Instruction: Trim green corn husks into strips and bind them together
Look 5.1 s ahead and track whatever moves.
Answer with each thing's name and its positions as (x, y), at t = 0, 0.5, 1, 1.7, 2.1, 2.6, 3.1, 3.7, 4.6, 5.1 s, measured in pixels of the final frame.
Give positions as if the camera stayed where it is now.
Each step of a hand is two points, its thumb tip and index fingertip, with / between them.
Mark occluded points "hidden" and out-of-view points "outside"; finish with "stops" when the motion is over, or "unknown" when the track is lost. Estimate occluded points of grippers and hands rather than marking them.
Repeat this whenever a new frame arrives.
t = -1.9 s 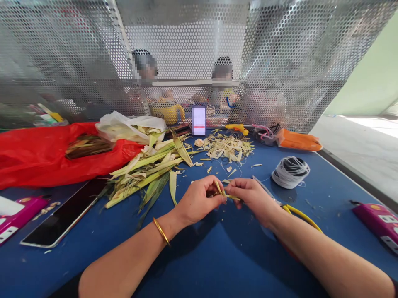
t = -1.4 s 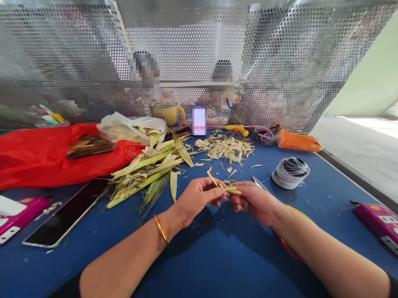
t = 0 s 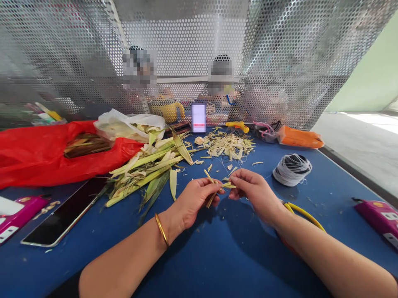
small knotted corn husk bundle: (218, 186) (219, 189) (220, 188) (207, 184) (204, 177) (200, 168) (205, 167) (205, 175) (206, 174) (208, 167)
scissors with red and yellow handles: (287, 207) (287, 207) (287, 207) (277, 202) (251, 198) (241, 188) (244, 189) (238, 195) (243, 185) (248, 188)
left hand: (225, 185)/(223, 185) (226, 189)/(224, 192) (225, 189)/(221, 192) (215, 180)/(213, 183) (211, 172)/(209, 175) (204, 165)/(200, 168) (207, 167)/(202, 169) (212, 173)/(211, 176) (213, 169)/(212, 173) (212, 170)/(210, 168)
right hand: (228, 177)/(231, 183) (220, 193)/(225, 196) (228, 190)/(228, 195) (299, 223)/(285, 199) (255, 216)/(238, 199) (256, 187)/(234, 194) (251, 190)/(234, 200) (229, 203)/(232, 209) (233, 195)/(230, 189) (245, 202)/(238, 183)

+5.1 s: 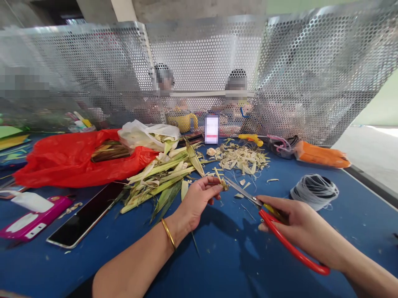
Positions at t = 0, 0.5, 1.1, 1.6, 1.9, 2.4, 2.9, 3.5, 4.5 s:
small knotted corn husk bundle: (221, 182) (237, 206) (244, 216) (245, 216) (243, 215) (244, 213) (223, 182) (222, 182) (221, 184)
scissors with red and yellow handles: (265, 212) (270, 200) (269, 206) (271, 207) (266, 215) (268, 210) (270, 207) (268, 210) (266, 213)
left hand: (225, 186)/(222, 184) (241, 204)/(236, 203) (248, 215)/(243, 214) (253, 216)/(245, 214) (253, 222)/(242, 215) (247, 211)/(244, 215) (227, 186)/(223, 184) (225, 184)/(222, 182) (223, 189)/(221, 186)
right hand: (260, 226)/(252, 203) (253, 211)/(254, 192) (254, 214)/(253, 197) (254, 214)/(254, 197) (251, 219)/(248, 199) (253, 215)/(252, 196) (261, 220)/(256, 196) (261, 218)/(255, 200) (258, 218)/(253, 206)

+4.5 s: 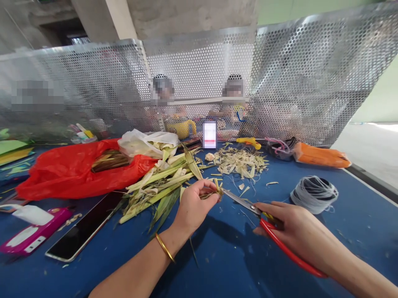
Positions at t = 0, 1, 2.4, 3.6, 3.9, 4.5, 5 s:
small knotted corn husk bundle: (218, 190) (221, 194) (225, 199) (232, 209) (215, 189) (213, 188) (216, 191)
scissors with red and yellow handles: (264, 219) (268, 209) (269, 203) (268, 203) (268, 216) (263, 218) (263, 218)
left hand: (220, 195)/(218, 192) (224, 193)/(224, 192) (228, 197)/(228, 196) (237, 205)/(233, 202) (216, 186)/(212, 183) (215, 186)/(214, 184) (218, 189)/(217, 185)
right hand: (257, 224)/(251, 211) (259, 221)/(255, 198) (256, 213)/(255, 203) (254, 214)/(255, 199) (262, 236)/(252, 205) (254, 234)/(252, 209) (256, 230)/(251, 208)

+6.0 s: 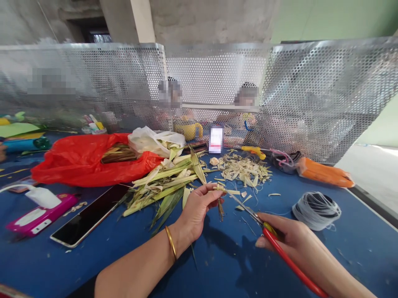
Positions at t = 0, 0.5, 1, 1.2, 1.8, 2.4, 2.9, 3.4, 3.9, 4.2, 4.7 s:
small knotted corn husk bundle: (220, 194) (220, 194) (222, 202) (231, 222) hidden hidden hidden hidden hidden hidden hidden
scissors with red and yellow handles: (266, 229) (268, 222) (274, 215) (274, 220) (286, 209) (284, 209) (280, 210) (286, 206) (301, 202) (305, 200) (299, 202)
left hand: (223, 192)/(221, 189) (223, 188)/(220, 188) (222, 187)/(227, 195) (240, 220)/(236, 216) (253, 211)/(246, 212) (213, 214)/(214, 206) (220, 191)/(220, 188) (239, 217)/(247, 193) (260, 224)/(261, 193) (277, 229)/(279, 202) (247, 195)/(251, 183)
right hand: (258, 239)/(253, 224) (259, 231)/(257, 214) (261, 218)/(258, 211) (261, 219)/(264, 205) (272, 210)/(273, 199) (271, 212)/(269, 202) (267, 213)/(265, 206) (274, 209)/(271, 199) (291, 198)/(286, 192) (294, 197)/(289, 190) (285, 201)/(282, 194)

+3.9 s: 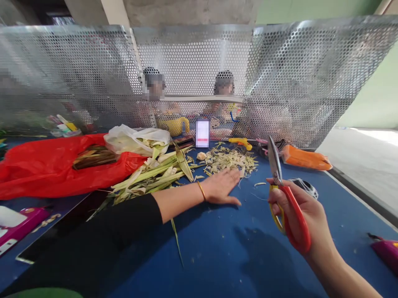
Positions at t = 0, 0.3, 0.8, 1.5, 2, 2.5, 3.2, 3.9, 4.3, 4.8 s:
scissors with red and yellow handles: (281, 192) (285, 190) (280, 193) (259, 206) (250, 217) (253, 217) stops
narrow tapered green husk strip: (174, 227) (174, 227) (174, 227) (174, 227) (174, 227) (164, 217) (196, 212) (204, 216) (207, 197) (204, 236)
wide pale green corn husk: (184, 164) (184, 164) (184, 164) (184, 166) (195, 159) (187, 161) (187, 161) (187, 161) (187, 161) (193, 157)
left hand: (246, 215)/(248, 185) (262, 218)/(264, 192) (233, 188)/(238, 175) (181, 189)/(184, 189) (194, 161)/(196, 163) (179, 201)/(174, 208) (203, 210)/(202, 214) (202, 214)/(200, 234) (170, 185)/(169, 199) (189, 159)/(190, 154)
right hand: (270, 190)/(268, 183) (273, 188)/(270, 180) (265, 193)/(265, 185) (247, 211)/(251, 196) (247, 221)/(246, 208) (257, 217)/(253, 212) (225, 205)/(218, 188) (214, 219)/(215, 214) (234, 202)/(232, 208) (219, 214)/(220, 215)

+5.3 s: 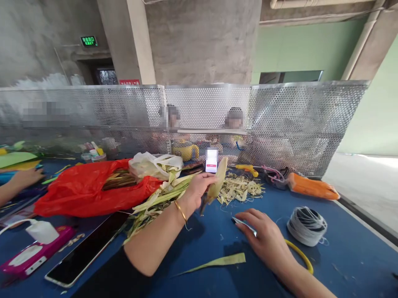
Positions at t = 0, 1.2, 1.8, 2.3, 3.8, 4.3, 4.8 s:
scissors with red and yellow handles: (267, 236) (267, 236) (267, 245) (263, 219) (265, 226) (261, 245) (261, 245)
wide pale green corn husk: (216, 182) (223, 195) (206, 189) (205, 186) (203, 195) (232, 223) (232, 228)
left hand: (218, 180)/(219, 179) (219, 189)/(217, 191) (205, 185)/(204, 187) (202, 184)/(201, 185) (202, 193)/(202, 194) (234, 217)/(235, 224) (235, 218)/(233, 226)
right hand: (239, 222)/(234, 220) (254, 213)/(251, 220) (287, 257)/(272, 243) (262, 214)/(251, 218) (257, 227)/(259, 224) (250, 227)/(247, 233) (258, 220)/(259, 229)

